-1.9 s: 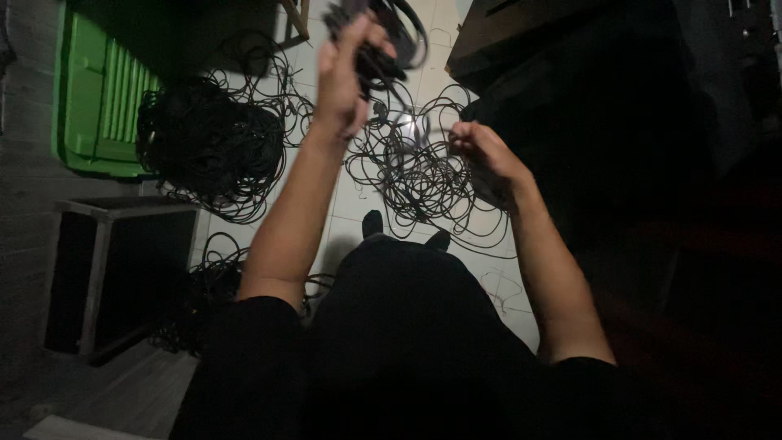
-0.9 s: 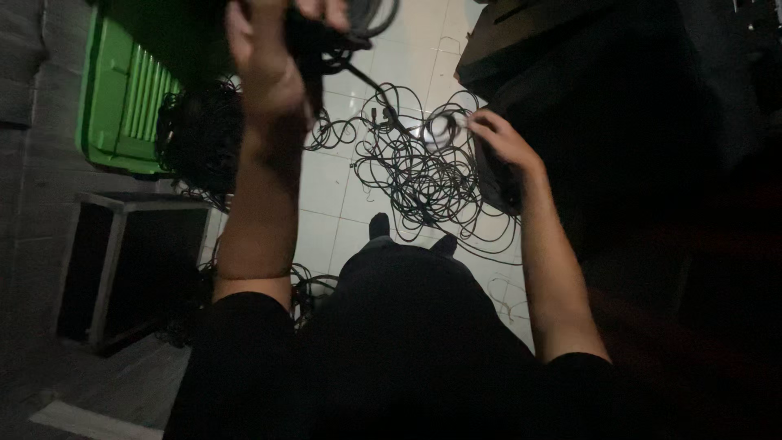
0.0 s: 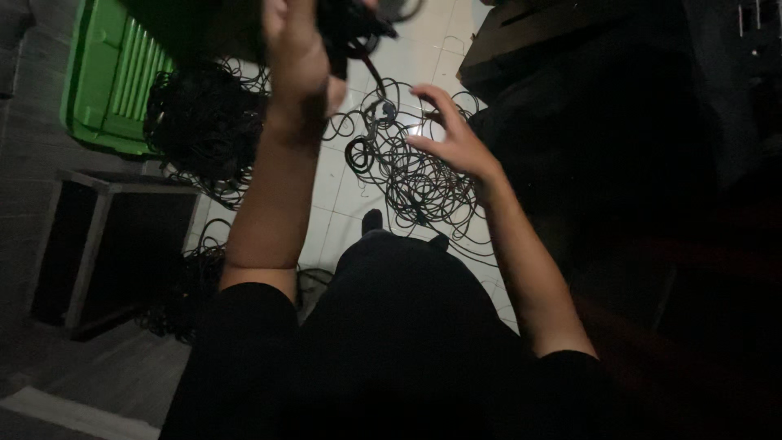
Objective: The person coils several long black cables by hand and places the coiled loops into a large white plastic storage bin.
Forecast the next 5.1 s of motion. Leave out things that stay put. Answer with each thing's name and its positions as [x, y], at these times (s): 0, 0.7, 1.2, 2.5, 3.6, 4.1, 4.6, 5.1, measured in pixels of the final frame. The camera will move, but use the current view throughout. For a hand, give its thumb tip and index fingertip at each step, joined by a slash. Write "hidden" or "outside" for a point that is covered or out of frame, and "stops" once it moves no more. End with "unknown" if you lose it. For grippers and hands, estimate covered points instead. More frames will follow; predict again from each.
coiled black cable: [360, 24] [299, 10] outside [446, 47] [444, 70] [423, 93] [436, 95] [427, 81]
left hand: outside outside [348, 3]/outside [440, 26]/[448, 41] [457, 75]/[456, 86] [386, 91]/[419, 88] [454, 108]/[452, 108] [393, 59]/[413, 67]
right hand: [411, 142]/[413, 100] [464, 133]/[465, 145] [468, 121]/[459, 107] [438, 138]/[437, 158] [451, 103]/[441, 124] [475, 150]/[478, 161] [470, 92]/[454, 109] [430, 178]/[432, 195]

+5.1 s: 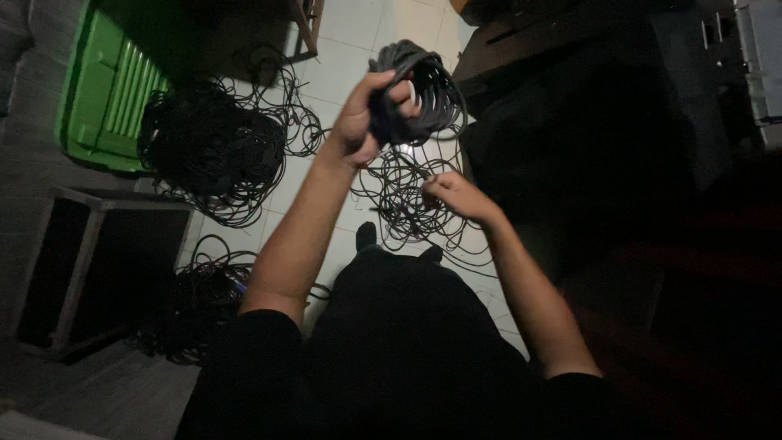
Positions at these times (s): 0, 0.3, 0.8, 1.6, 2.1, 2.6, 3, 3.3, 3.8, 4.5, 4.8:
coiled black cable: [418, 93] [397, 176] [431, 131] [435, 166] [416, 73] [417, 134] [437, 89] [449, 74] [396, 60] [436, 78] [429, 56]
left hand: [386, 71]/[405, 78] [388, 198]/[397, 181] [424, 124]/[442, 131] [442, 197]/[438, 182] [414, 58]/[423, 58] [406, 153]/[411, 142] [443, 80]/[455, 95] [453, 63]/[462, 83] [356, 41]/[393, 33] [445, 64]/[448, 90] [419, 32]/[426, 41]
right hand: [423, 186]/[425, 202] [471, 147]/[476, 159] [453, 145]/[441, 167] [510, 93]/[502, 115] [431, 149]/[434, 171] [486, 89]/[479, 114] [465, 77]/[459, 88] [456, 107]/[457, 107] [470, 134]/[480, 149] [454, 92]/[448, 97] [429, 137]/[432, 154]

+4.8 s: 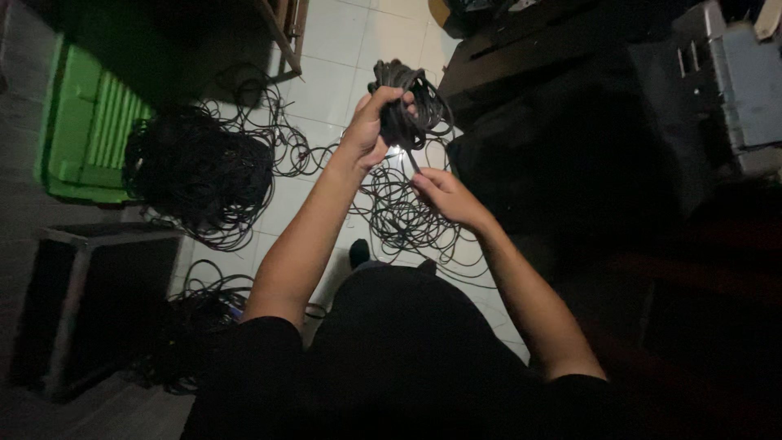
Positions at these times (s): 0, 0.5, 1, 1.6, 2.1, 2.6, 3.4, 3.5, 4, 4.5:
coiled black cable: [407, 105] [373, 151] [416, 151] [434, 142] [424, 183] [364, 121] [271, 51] [271, 25] outside outside
left hand: [395, 86]/[403, 93] [333, 161]/[374, 145] [424, 147]/[434, 154] [425, 139]/[430, 140] [445, 192]/[439, 182] [372, 137]/[372, 128] [266, 53]/[270, 58] [266, 30]/[270, 33] outside outside
right hand: [412, 182]/[415, 196] [459, 177]/[458, 179] [438, 148]/[431, 155] [443, 197]/[440, 192] [448, 186]/[427, 182] [369, 135]/[357, 131] [285, 52]/[283, 56] [281, 22]/[279, 22] outside outside

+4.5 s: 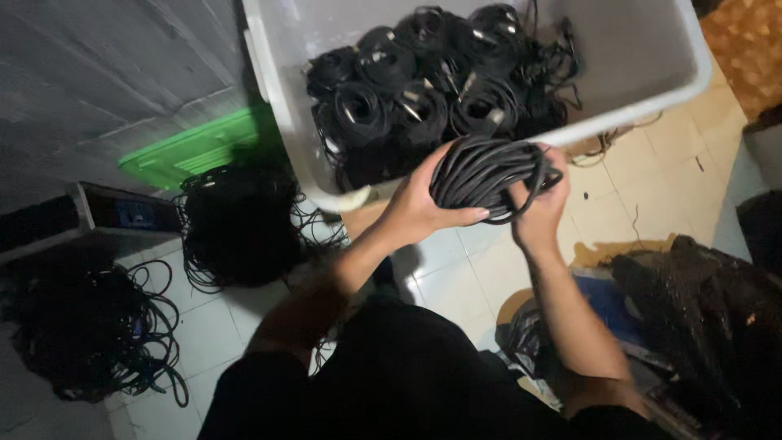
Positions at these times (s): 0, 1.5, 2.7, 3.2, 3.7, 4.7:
left hand: [481, 216]/[466, 141] [376, 325]/[335, 317] outside outside outside outside
right hand: [508, 179]/[533, 150] [347, 257]/[297, 245] [250, 384]/[243, 390] [86, 399]/[97, 396] outside outside

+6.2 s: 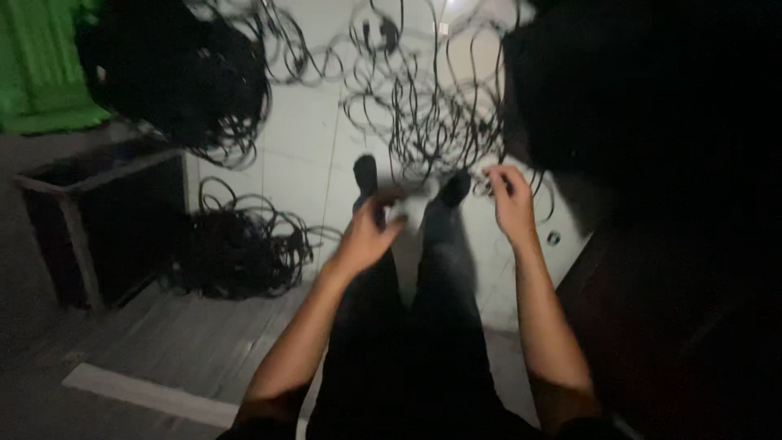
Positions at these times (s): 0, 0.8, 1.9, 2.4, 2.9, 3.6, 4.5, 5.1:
long loose black cable: [434, 116] [445, 130] [391, 182] [340, 346] [348, 295] [337, 309] [331, 380] [364, 336]
left hand: [399, 222]/[395, 201] [414, 160]/[413, 156] [284, 185]/[281, 178] [342, 262]/[339, 248] [240, 237]/[246, 227] [255, 233]/[251, 221] [333, 230]/[346, 211] [351, 236]/[372, 208]
right hand: [493, 173]/[486, 173] [435, 125]/[437, 113] [543, 210]/[550, 204] [402, 306]/[409, 276] [631, 230]/[616, 221] [650, 229]/[649, 241] [517, 318]/[526, 322] [463, 248]/[453, 207]

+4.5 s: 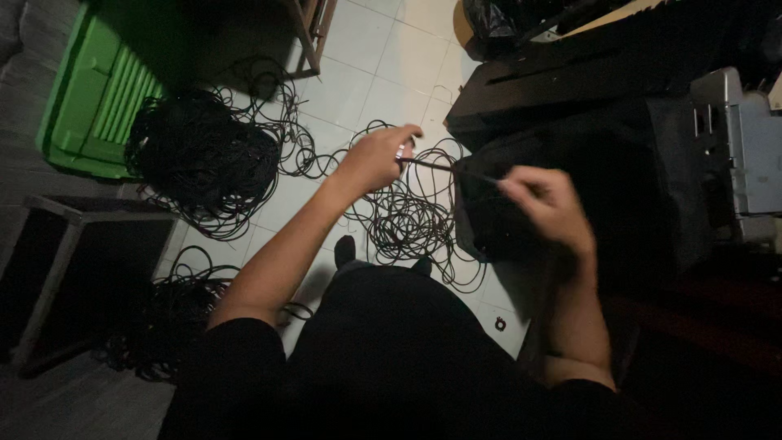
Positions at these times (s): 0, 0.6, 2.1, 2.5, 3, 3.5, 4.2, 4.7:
long loose black cable: [413, 205] [420, 207] [412, 189] [418, 205] [414, 201] [420, 206] [444, 213] [491, 228]
left hand: [409, 147]/[417, 137] [411, 163]/[428, 143] [356, 136]/[346, 141] [420, 170]/[416, 165] [387, 168]/[383, 174] [416, 189]/[404, 200] [433, 83]/[438, 93] [526, 222]/[513, 238]
right hand: [506, 187]/[509, 199] [468, 182]/[461, 166] [580, 144]/[576, 148] [432, 174]/[436, 165] [598, 123]/[594, 135] [475, 170]/[472, 172] [461, 212]/[462, 212] [546, 206]/[549, 197]

